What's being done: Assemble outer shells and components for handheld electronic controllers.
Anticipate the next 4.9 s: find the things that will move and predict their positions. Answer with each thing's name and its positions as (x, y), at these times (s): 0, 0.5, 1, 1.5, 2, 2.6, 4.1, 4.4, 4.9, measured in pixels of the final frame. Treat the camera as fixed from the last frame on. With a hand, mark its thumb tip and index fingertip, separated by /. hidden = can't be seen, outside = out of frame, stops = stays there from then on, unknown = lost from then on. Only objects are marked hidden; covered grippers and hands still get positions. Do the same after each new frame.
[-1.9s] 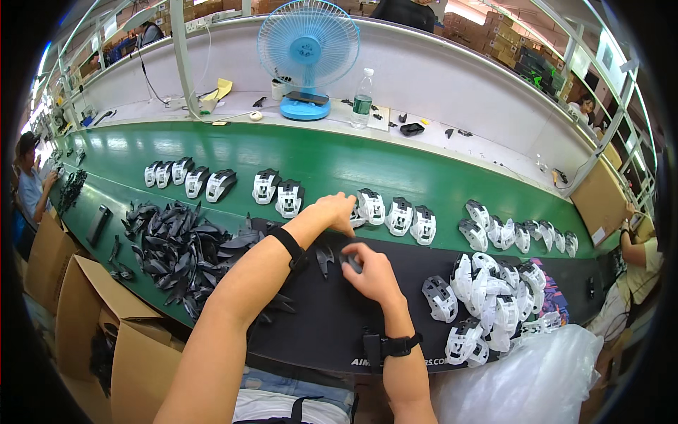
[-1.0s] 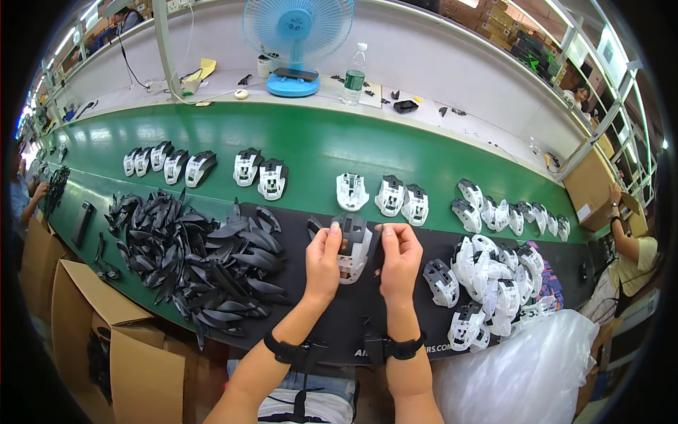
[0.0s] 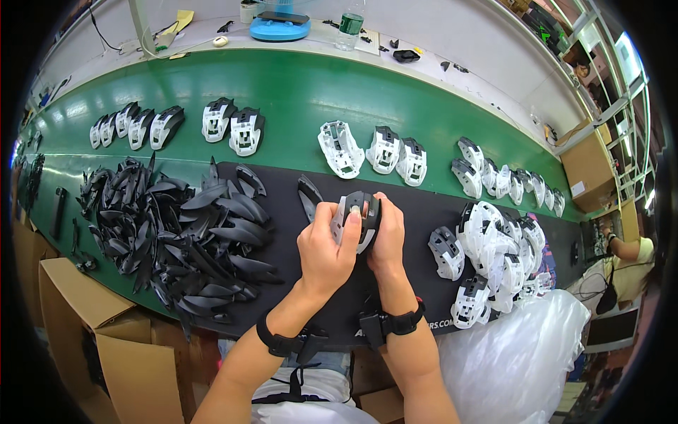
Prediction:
white and black mouse shell: (356, 222) (355, 220) (352, 220) (352, 224) (357, 232) (357, 224) (210, 103) (213, 113) (229, 113)
curved black side panel: (308, 197) (308, 197) (308, 197) (308, 197) (308, 197) (308, 197) (319, 198) (321, 200) (324, 202)
left hand: (353, 213)/(344, 219) (354, 214)/(343, 216) (349, 210)/(340, 218) (338, 204)/(337, 218) (340, 208)/(347, 224) (351, 210)/(348, 223) (189, 69)/(220, 67) (208, 88)/(201, 104) (241, 101)/(233, 95)
right hand: (384, 195)/(368, 209) (386, 191)/(365, 204) (386, 189)/(362, 207) (406, 190)/(379, 190) (402, 189)/(371, 198) (389, 190)/(360, 204) (313, 220)/(318, 201) (319, 205)/(326, 188) (326, 208)/(327, 192)

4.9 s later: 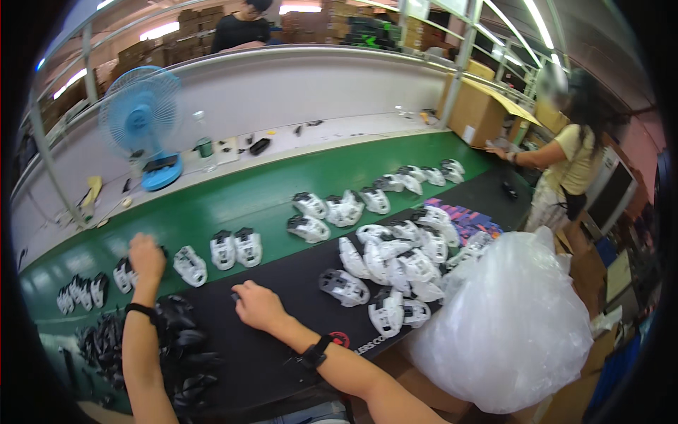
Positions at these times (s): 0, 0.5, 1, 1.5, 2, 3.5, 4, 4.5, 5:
white and black mouse shell: (159, 258) (137, 273) stops
white and black mouse shell: (190, 266) (187, 259) (219, 308) (228, 312) (223, 313) (151, 329) (150, 264) (164, 274) (153, 274)
white and black mouse shell: (222, 250) (222, 250) (222, 250) (222, 250) (222, 250) (222, 250) (222, 250) (222, 250) (185, 269)
curved black side panel: (236, 296) (241, 298) (265, 274) (256, 298) (251, 304) (188, 318) hidden hidden hidden
curved black side panel: hidden hidden hidden hidden hidden hidden (218, 354) (232, 345) (250, 332)
left hand: (163, 246)/(156, 243) (193, 244)/(176, 237) (225, 292)/(242, 275) (231, 298)/(237, 288) (226, 302)/(231, 289) (170, 313)/(168, 297) (159, 232)/(139, 242) (169, 246)/(156, 245) (211, 252)/(195, 253)
right hand: (246, 299)/(242, 288) (243, 299)/(239, 285) (270, 263)/(256, 257) (258, 277)/(253, 280) (256, 284)/(250, 288) (235, 318)/(233, 315) (227, 360)/(220, 344) (239, 333)/(231, 327) (254, 338)/(243, 327)

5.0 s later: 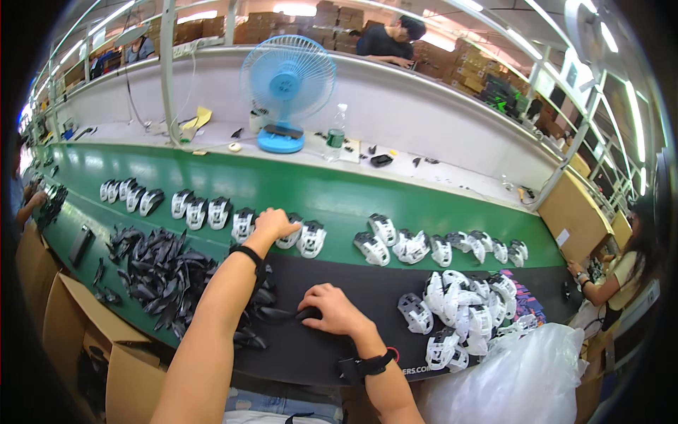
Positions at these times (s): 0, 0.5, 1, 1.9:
white and black mouse shell: (288, 232) (411, 239) (344, 294) (324, 285)
curved black side panel: (307, 314) (318, 289) (329, 262) (337, 293)
left hand: (298, 228)/(279, 221) (338, 253)/(329, 209) (303, 269)/(303, 268) (323, 284)/(320, 279)
right hand: (308, 321)/(304, 306) (322, 289)/(321, 267) (340, 260)/(334, 254) (344, 275)/(333, 272)

